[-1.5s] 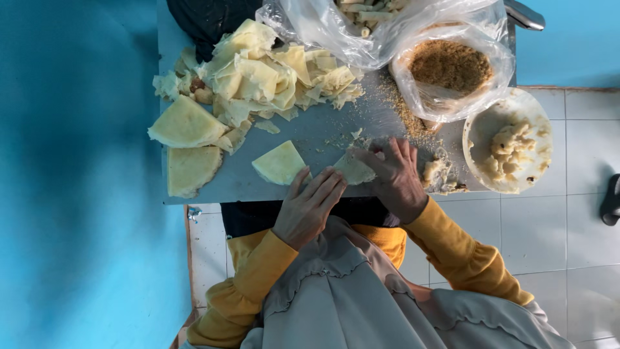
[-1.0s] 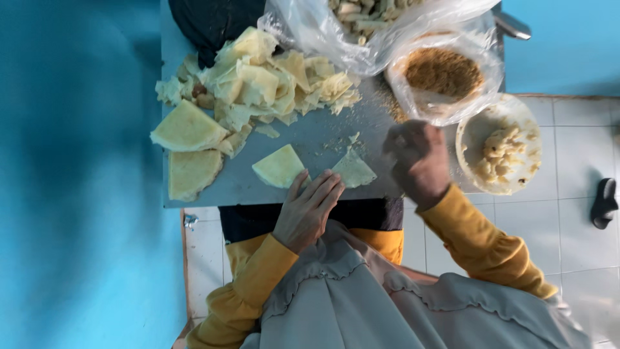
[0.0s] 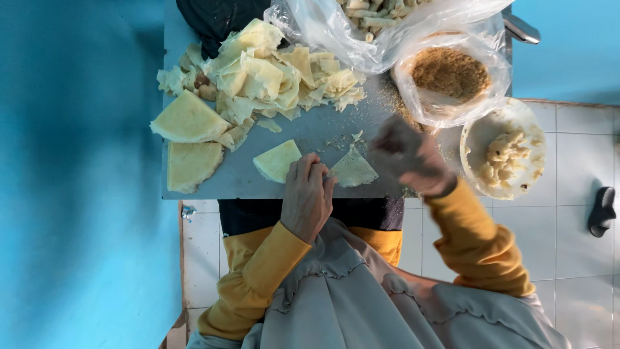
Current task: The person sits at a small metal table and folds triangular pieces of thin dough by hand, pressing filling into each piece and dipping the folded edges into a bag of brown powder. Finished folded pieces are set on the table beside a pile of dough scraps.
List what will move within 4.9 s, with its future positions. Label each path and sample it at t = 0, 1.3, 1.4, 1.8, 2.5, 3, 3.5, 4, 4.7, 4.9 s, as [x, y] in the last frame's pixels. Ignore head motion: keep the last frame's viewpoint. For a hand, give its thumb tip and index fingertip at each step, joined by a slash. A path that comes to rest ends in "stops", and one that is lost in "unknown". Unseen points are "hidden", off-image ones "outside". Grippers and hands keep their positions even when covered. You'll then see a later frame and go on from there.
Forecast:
left hand: [336, 180]/[327, 172] [337, 189]/[345, 174] [338, 187]/[344, 174] [344, 179]/[346, 170] [346, 175]/[347, 166] [350, 178]/[351, 170] [351, 182]/[348, 151] [359, 178]/[355, 141] [351, 174]/[351, 171] [344, 182]/[348, 170]
right hand: [375, 157]/[380, 142] [362, 176]/[356, 166] [356, 187]/[354, 172] [357, 170]/[357, 152] [363, 171]/[364, 155] [366, 172]/[372, 152] [375, 172]/[373, 152] [378, 171]/[376, 143] [370, 175]/[370, 152] [376, 176]/[369, 157]

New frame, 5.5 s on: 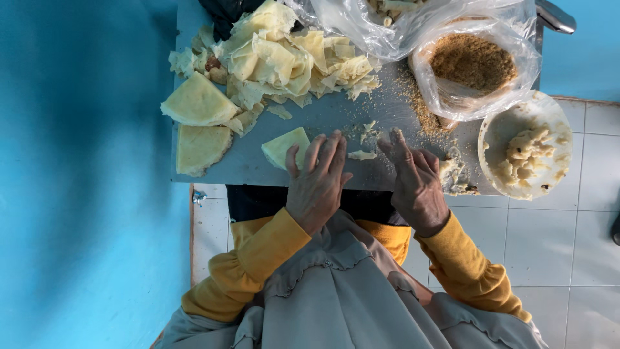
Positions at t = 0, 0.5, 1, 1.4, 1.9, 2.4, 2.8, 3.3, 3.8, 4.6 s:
thin triangular dough wrapper: [362, 155] [359, 163] [357, 162] [356, 160] [354, 167] [360, 166] [353, 173] [355, 181] [353, 178] [360, 170]
left hand: [349, 173]/[343, 141] [347, 168]/[350, 163] [348, 167]/[346, 162] [348, 167]/[347, 162] [349, 169]/[346, 166] [352, 171]/[351, 166] [314, 169]/[310, 158] [282, 165]/[272, 145] [344, 188]/[342, 178] [349, 175]/[348, 175]
right hand: [399, 163]/[393, 133] [379, 171]/[370, 156] [366, 169]/[363, 163] [371, 175]/[358, 161] [362, 165]/[361, 140] [373, 160]/[372, 142] [361, 175]/[357, 155] [368, 193]/[379, 149] [367, 180]/[369, 150] [424, 181]/[422, 170]

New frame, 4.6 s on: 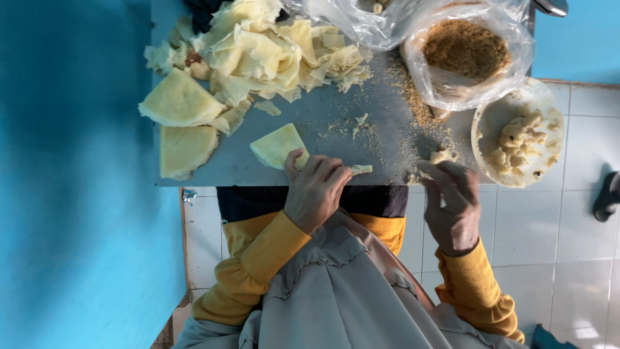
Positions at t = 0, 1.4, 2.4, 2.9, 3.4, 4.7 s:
small stack of triangular dough wrappers: [279, 147] [279, 147] [279, 147] [282, 158] [275, 161] [274, 154]
left hand: [348, 175]/[347, 175] [342, 179]/[341, 176] [277, 173]/[280, 175] [272, 169]/[290, 176] [250, 178]/[245, 165] [276, 199]/[276, 183]
right hand: [424, 178]/[422, 167] [359, 177]/[355, 161] [403, 118]/[399, 83] [329, 190]/[314, 165] [285, 187]/[280, 153] [295, 172]/[291, 127]

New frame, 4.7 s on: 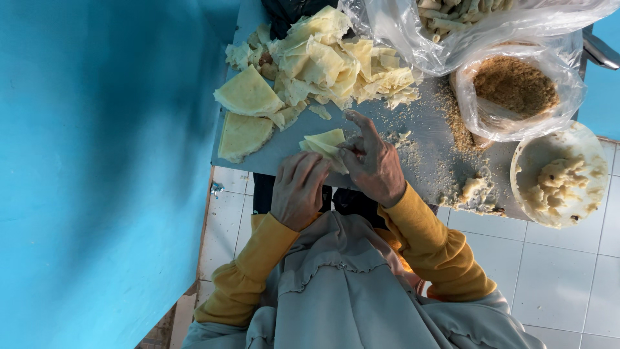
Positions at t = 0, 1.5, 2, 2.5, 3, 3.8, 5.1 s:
thin triangular dough wrapper: [329, 151] [390, 166] [389, 166] [403, 177] [402, 162] [407, 174] [397, 171]
left hand: [324, 174]/[328, 158] [374, 173]/[377, 173] [364, 162]/[375, 153] [396, 167]/[394, 165] [391, 176]/[388, 160] [386, 187]/[389, 178] [395, 191]/[396, 181]
right hand: [345, 153]/[351, 112] [392, 190]/[399, 161] [406, 170]/[416, 142] [420, 171]/[418, 143] [415, 172]/[422, 165] [491, 212]/[482, 183] [427, 176]/[437, 155]

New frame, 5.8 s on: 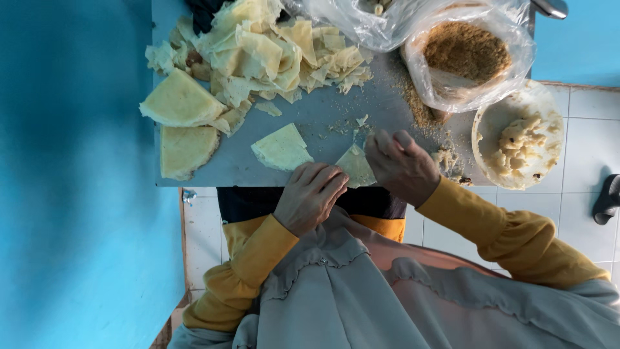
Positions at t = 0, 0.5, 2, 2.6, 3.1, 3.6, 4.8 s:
left hand: [344, 191]/[346, 177] [341, 197]/[345, 184] [344, 188]/[348, 174] [337, 178]/[330, 171] [346, 183]/[340, 179] [344, 196]/[350, 179] [352, 175]/[354, 168]
right hand: [382, 164]/[373, 142] [381, 170]/[377, 149] [470, 68]/[462, 47] [352, 175]/[358, 161] [385, 178]/[392, 168] [387, 178]/[383, 160] [369, 169]/[369, 147]

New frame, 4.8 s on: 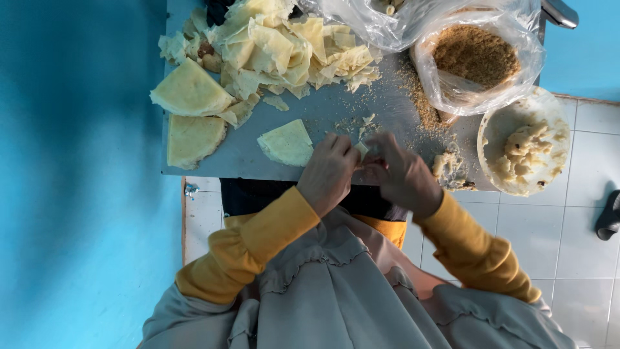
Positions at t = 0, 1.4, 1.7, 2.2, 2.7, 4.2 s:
left hand: [352, 168]/[354, 160] [353, 188]/[355, 164] [368, 174]/[359, 139] [293, 156]/[285, 126] [267, 148]/[267, 121] [338, 186]/[343, 174]
right hand: [369, 161]/[370, 138] [377, 181]/[380, 157] [371, 177]/[373, 143] [376, 149]/[377, 107] [286, 171]/[276, 152] [382, 162]/[358, 139]

